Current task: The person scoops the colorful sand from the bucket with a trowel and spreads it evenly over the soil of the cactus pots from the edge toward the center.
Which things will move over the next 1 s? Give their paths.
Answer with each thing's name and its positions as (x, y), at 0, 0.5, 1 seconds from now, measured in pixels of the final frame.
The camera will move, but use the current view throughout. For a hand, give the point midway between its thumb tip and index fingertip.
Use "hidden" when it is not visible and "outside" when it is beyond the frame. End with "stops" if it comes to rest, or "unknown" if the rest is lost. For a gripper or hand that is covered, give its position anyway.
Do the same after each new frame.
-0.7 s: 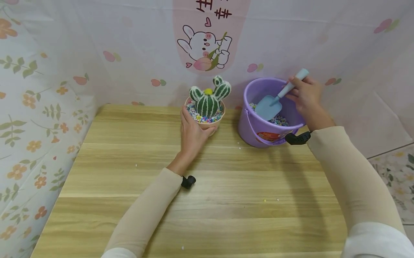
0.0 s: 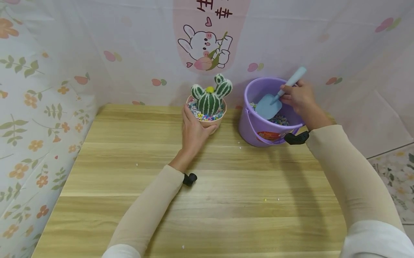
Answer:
right hand: (285, 83) (292, 80) (305, 78)

